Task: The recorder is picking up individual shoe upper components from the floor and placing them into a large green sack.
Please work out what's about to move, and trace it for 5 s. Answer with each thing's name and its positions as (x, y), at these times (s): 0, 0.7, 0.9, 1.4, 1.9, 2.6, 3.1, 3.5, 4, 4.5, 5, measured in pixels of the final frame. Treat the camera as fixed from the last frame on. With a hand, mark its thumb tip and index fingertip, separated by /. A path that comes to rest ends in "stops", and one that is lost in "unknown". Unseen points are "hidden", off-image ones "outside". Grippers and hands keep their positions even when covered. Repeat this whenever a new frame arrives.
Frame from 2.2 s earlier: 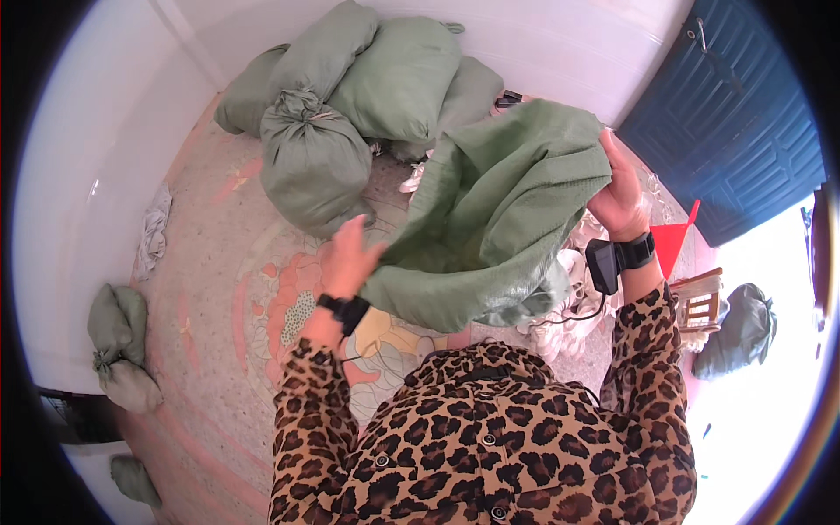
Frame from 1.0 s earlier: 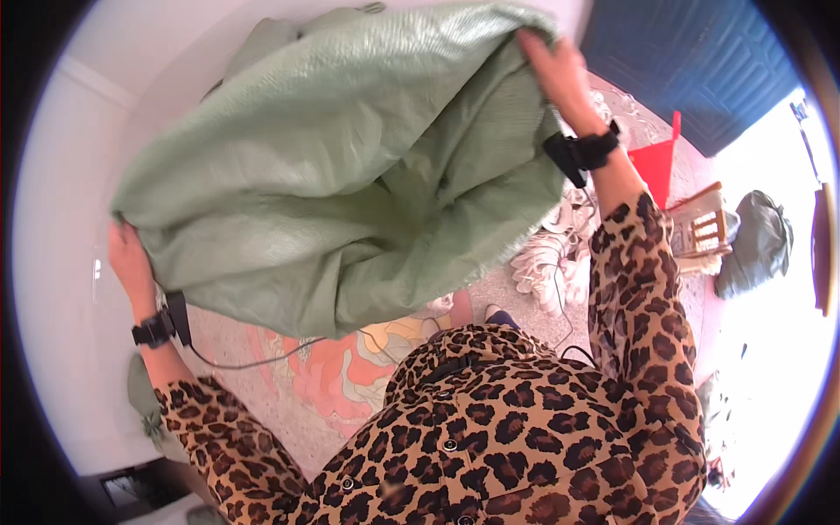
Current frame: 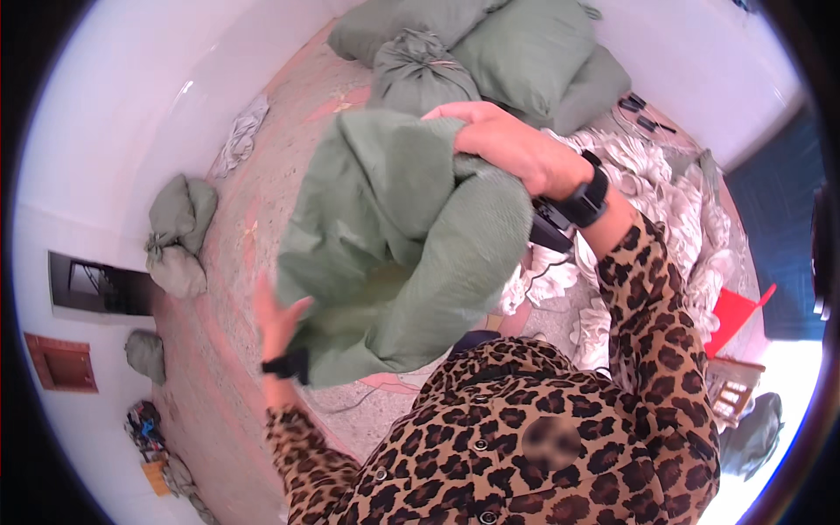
open green woven sack: (394, 243) (429, 192) (375, 195) (324, 233) (444, 241) (442, 253) (437, 252) (443, 229) (495, 217) (554, 201) (529, 222)
bundle of pink-white shoe uppers: (526, 261) (526, 261) (526, 261) (526, 261) (526, 261) (522, 251) (527, 247) (554, 233) (630, 244) (628, 245) (592, 261)
left hand: (303, 304)/(263, 273) (255, 173)/(255, 178) (202, 150)/(209, 156) (223, 197)/(217, 207) (427, 241)/(422, 253) (412, 250)/(409, 259) (408, 252)/(405, 256) (413, 221)/(411, 231) (491, 234)/(482, 235) (582, 220)/(582, 238) (522, 281)/(532, 268)
right hand: (444, 143)/(423, 144) (554, 104)/(553, 85) (556, 115)/(560, 95) (670, 383)/(667, 384) (535, 319)/(534, 322) (526, 309)/(527, 305) (518, 303)/(516, 305) (552, 285)/(549, 282) (624, 285)/(621, 267) (556, 300)/(562, 274) (527, 284)/(534, 256)

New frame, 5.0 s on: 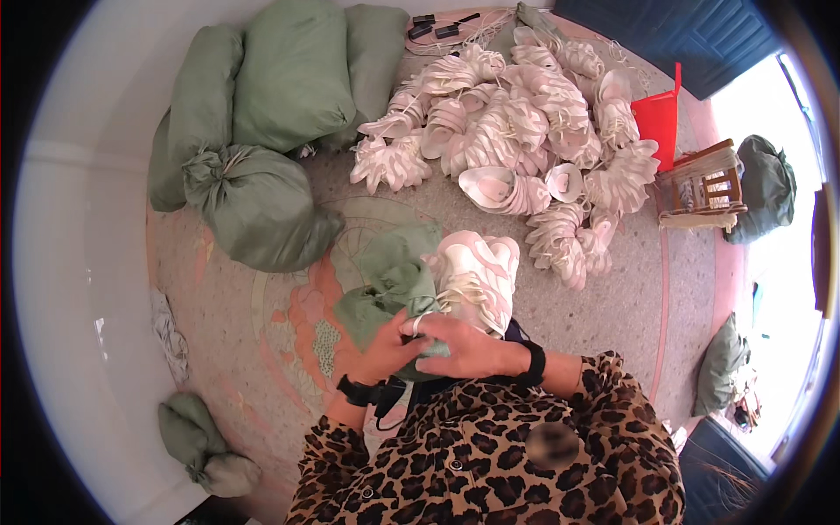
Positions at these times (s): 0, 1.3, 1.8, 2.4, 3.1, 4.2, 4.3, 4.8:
open green woven sack: (387, 282) (417, 243) (416, 253) (393, 250) (499, 96) (432, 89) (442, 102) (452, 134)
bundle of pink-white shoe uppers: (472, 278) (518, 257) (504, 289) (453, 310) (483, 146) (463, 126) (464, 134) (442, 156)
left hand: (428, 342)/(428, 317) (451, 310)/(446, 301) (443, 339)/(418, 338) (348, 315)/(334, 313) (426, 85)/(416, 79) (431, 155)/(406, 155) (434, 167)/(413, 168) (448, 185)/(431, 185)
right hand: (426, 365)/(411, 331) (443, 320)/(454, 322) (488, 225)/(472, 214) (495, 268)/(498, 266) (572, 121)/(573, 114) (473, 59)/(476, 66) (491, 60)/(493, 65) (523, 154)/(527, 127)

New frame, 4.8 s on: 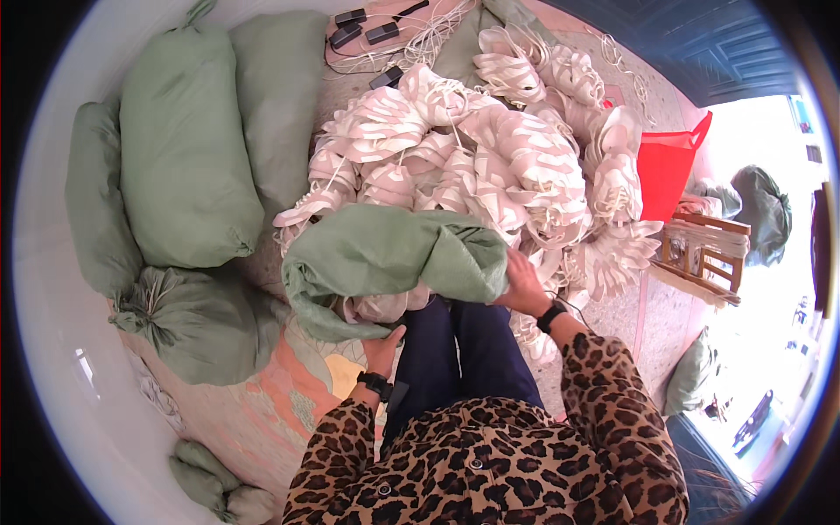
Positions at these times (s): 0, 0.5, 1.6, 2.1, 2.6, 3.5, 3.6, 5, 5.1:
open green woven sack: (394, 256) (377, 255) (347, 399) (370, 346) (385, 314) (377, 348) (373, 358) (309, 396) (316, 394)
bundle of pink-white shoe uppers: (383, 306) (376, 273) hidden hidden hidden hidden hidden hidden hidden
bundle of pink-white shoe uppers: (541, 171) (541, 171) (541, 171) (541, 171) (538, 173) (595, 210) (609, 233) (345, 433) (352, 424)
left hand: (396, 328)/(375, 318) (292, 380)/(259, 352) (270, 458)/(277, 443) (284, 433)/(304, 416) (338, 457)/(364, 468) (321, 421)/(343, 402) (319, 418)/(345, 398) (340, 463)/(342, 460) (336, 478)/(344, 478)
right hand: (493, 295)/(502, 253) (516, 225)/(517, 201) (450, 327)/(455, 320) (521, 309)/(522, 312) (520, 259)/(528, 250) (700, 224)/(690, 265) (736, 288)/(713, 340) (343, 356)/(340, 351) (364, 321)/(343, 311)

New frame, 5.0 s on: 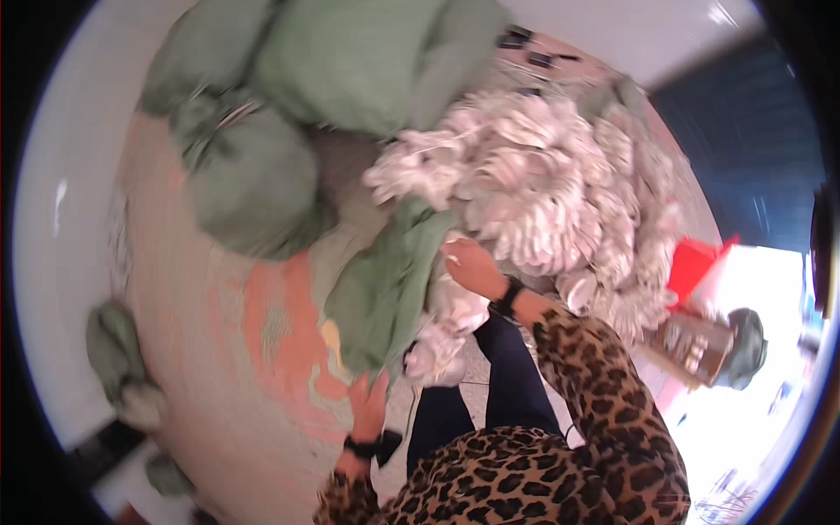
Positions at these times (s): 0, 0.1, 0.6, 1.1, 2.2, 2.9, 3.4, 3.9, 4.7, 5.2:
open green woven sack: (387, 289) (383, 295) (357, 281) (398, 246) (403, 253) (393, 431) (436, 351) (562, 354) (510, 304) (482, 297)
bundle of pink-white shoe uppers: (446, 325) (460, 315) (440, 295) (473, 272) (433, 236) (446, 489) (554, 415) (599, 369) hidden hidden
left hand: (386, 378)/(380, 379) (361, 399)/(366, 404) (279, 412)/(271, 399) (368, 331)/(358, 319) (321, 284)/(302, 274) (156, 440)/(145, 411) (304, 380)/(300, 348) (355, 411)/(349, 370) (490, 300)/(456, 316) (454, 329)/(398, 336)
right hand: (444, 262)/(441, 258) (454, 251)/(441, 233) (430, 230)/(423, 222) (444, 250)/(449, 242) (472, 203)/(468, 194) (707, 362)/(703, 310) (538, 320)/(537, 306) (641, 288)/(634, 286) (572, 319)/(570, 316) (590, 279)/(592, 287)

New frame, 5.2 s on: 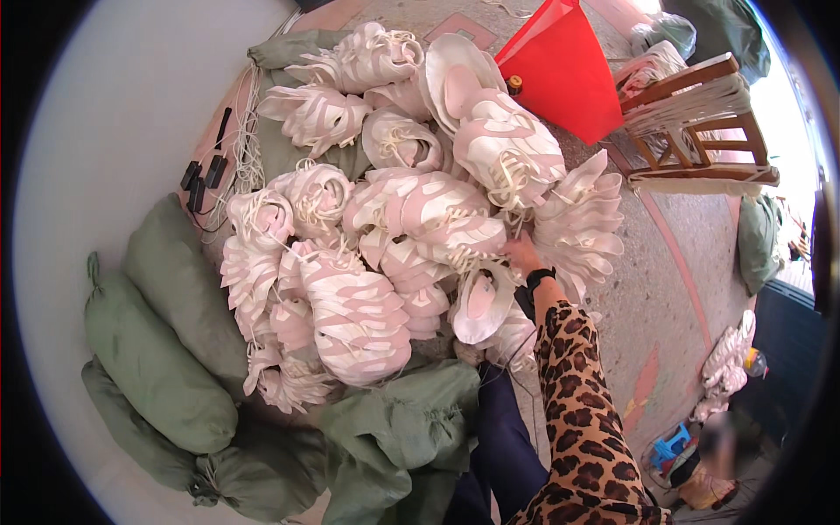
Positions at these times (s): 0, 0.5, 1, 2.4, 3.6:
open green woven sack: (398, 440) (403, 435) (390, 483) outside outside
bundle of pink-white shoe uppers: (525, 171) (536, 168) (554, 231) hidden outside
left hand: outside outside (329, 510)/(316, 500) outside outside
right hand: (503, 248)/(524, 232) (528, 245)/(529, 248) (541, 313)/(554, 328) unknown

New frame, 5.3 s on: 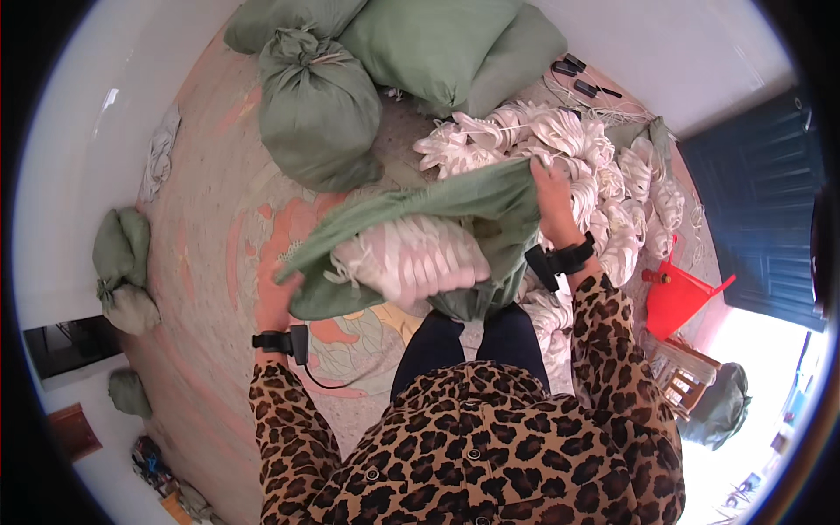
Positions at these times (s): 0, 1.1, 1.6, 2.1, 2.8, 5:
open green woven sack: (427, 236) (282, 281) (374, 245) (386, 283) (461, 248) (437, 253)
bundle of pink-white shoe uppers: (409, 260) (277, 284) (359, 239) (385, 246) (422, 257) hidden
left hand: (308, 286)/(301, 275) (142, 311)/(137, 282) (266, 275)/(268, 263) (286, 322)/(285, 298) (349, 233)/(352, 222) (351, 357)/(362, 335)
right hand: (529, 169)/(523, 178) (648, 171)/(607, 146) (492, 207)/(487, 204) (519, 229)/(507, 223) (658, 245)/(654, 241) (570, 321)/(567, 322)

